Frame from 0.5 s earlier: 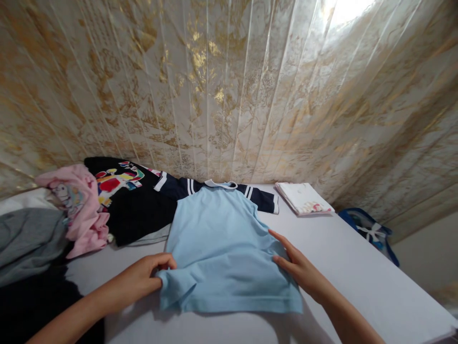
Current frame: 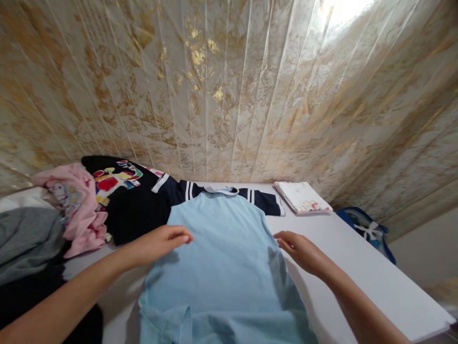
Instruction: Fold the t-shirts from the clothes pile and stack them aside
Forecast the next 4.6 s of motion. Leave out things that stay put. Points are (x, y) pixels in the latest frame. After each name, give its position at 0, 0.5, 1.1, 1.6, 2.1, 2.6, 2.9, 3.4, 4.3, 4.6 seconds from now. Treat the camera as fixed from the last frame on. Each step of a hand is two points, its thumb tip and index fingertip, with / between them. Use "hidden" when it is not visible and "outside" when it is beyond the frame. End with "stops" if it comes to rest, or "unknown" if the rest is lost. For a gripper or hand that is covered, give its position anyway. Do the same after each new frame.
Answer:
light blue t-shirt with navy sleeves: (223, 258) (223, 258) (225, 250) (222, 244) (218, 241) (218, 236) (218, 231) (223, 219) stops
left hand: (190, 233)/(194, 231) (220, 226)/(217, 213) (225, 232)/(222, 218) (220, 223)/(219, 219) (179, 184)/(178, 187) (178, 182)/(174, 184) (186, 180)/(186, 181) (215, 193)/(212, 187) (217, 193)/(214, 187) (219, 192)/(214, 187)
right hand: (277, 241)/(271, 241) (252, 219)/(256, 208) (226, 199)/(222, 193) (215, 200)/(216, 191) (214, 199)/(216, 191) (215, 198)/(217, 190) (214, 199)/(215, 191) (229, 195)/(234, 188) (226, 191)/(230, 186) (227, 191)/(232, 186)

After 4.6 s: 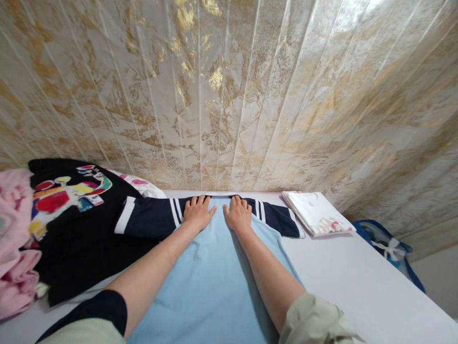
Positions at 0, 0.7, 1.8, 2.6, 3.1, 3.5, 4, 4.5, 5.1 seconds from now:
light blue t-shirt with navy sleeves: (215, 268) (215, 268) (215, 268) (215, 268) (215, 268) (215, 268) (215, 268) (237, 267) (237, 268)
left hand: (216, 206)/(210, 199) (214, 204)/(210, 197) (212, 204)/(209, 196) (212, 205)/(208, 196) (209, 209)/(204, 199) (236, 217)/(236, 208) (256, 223)/(252, 211) (248, 212)/(250, 213) (266, 235)/(266, 224)
right hand: (226, 205)/(233, 197) (230, 205)/(237, 197) (258, 217)/(263, 207) (266, 228)/(274, 218) (264, 237)/(275, 226) (265, 238)/(276, 226) (280, 223)/(279, 215) (290, 213)/(286, 210) (297, 217)/(295, 214)

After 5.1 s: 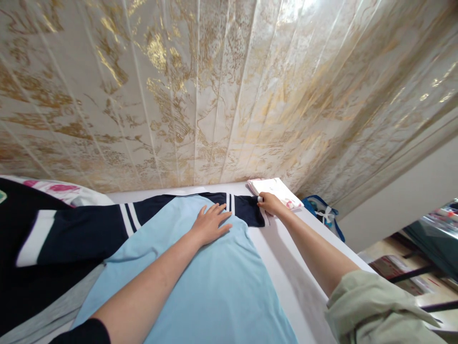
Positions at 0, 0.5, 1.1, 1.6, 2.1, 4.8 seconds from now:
light blue t-shirt with navy sleeves: (197, 268) (200, 269) (198, 265) (195, 265) (192, 268) (183, 298)
left hand: (232, 225)/(233, 214) (218, 203)/(223, 206) (214, 212)/(221, 200) (212, 211)/(217, 199) (213, 212)/(217, 198) unknown
right hand: (260, 203)/(259, 200) (237, 210)/(232, 213) (228, 215)/(224, 212) (224, 206)/(219, 198) (231, 195)/(225, 193) (216, 215)/(219, 204)

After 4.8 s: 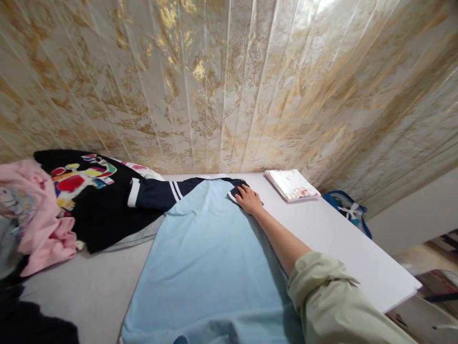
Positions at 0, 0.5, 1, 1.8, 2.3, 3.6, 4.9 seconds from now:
light blue t-shirt with navy sleeves: (211, 250) (217, 245) (213, 244) (210, 236) (216, 232) (210, 227) (212, 227)
right hand: (237, 194)/(239, 188) (243, 193)/(244, 187) (175, 218)/(173, 208) (177, 197)/(175, 188) (197, 185)/(191, 182) (183, 180)/(188, 185) (184, 201)/(184, 190)

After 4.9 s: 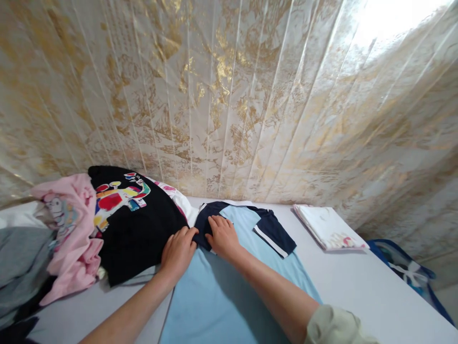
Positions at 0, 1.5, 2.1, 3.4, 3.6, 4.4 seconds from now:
left hand: (190, 242)/(197, 235) (227, 221)/(221, 213) (227, 221)/(220, 211) (226, 218)/(221, 208) (226, 220)/(222, 209) (229, 213)/(215, 204)
right hand: (207, 231)/(208, 217) (272, 234)/(276, 223) (263, 218)/(265, 212) stops

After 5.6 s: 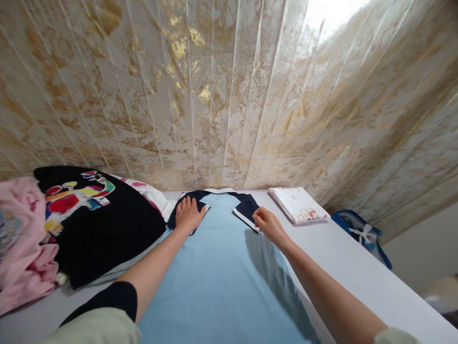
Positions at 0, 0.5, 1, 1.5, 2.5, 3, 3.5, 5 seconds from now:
light blue t-shirt with navy sleeves: (218, 260) (218, 260) (218, 260) (218, 260) (218, 260) (217, 277) (218, 279) (222, 268)
left hand: (205, 206)/(194, 200) (209, 228)/(207, 216) (224, 273)/(231, 270) (228, 256)/(220, 282) unknown
right hand: (255, 217)/(252, 219) (241, 250)/(236, 250) (229, 266)/(229, 273) (262, 232)/(260, 233) (268, 247)/(264, 249) outside outside (272, 227)/(270, 221)

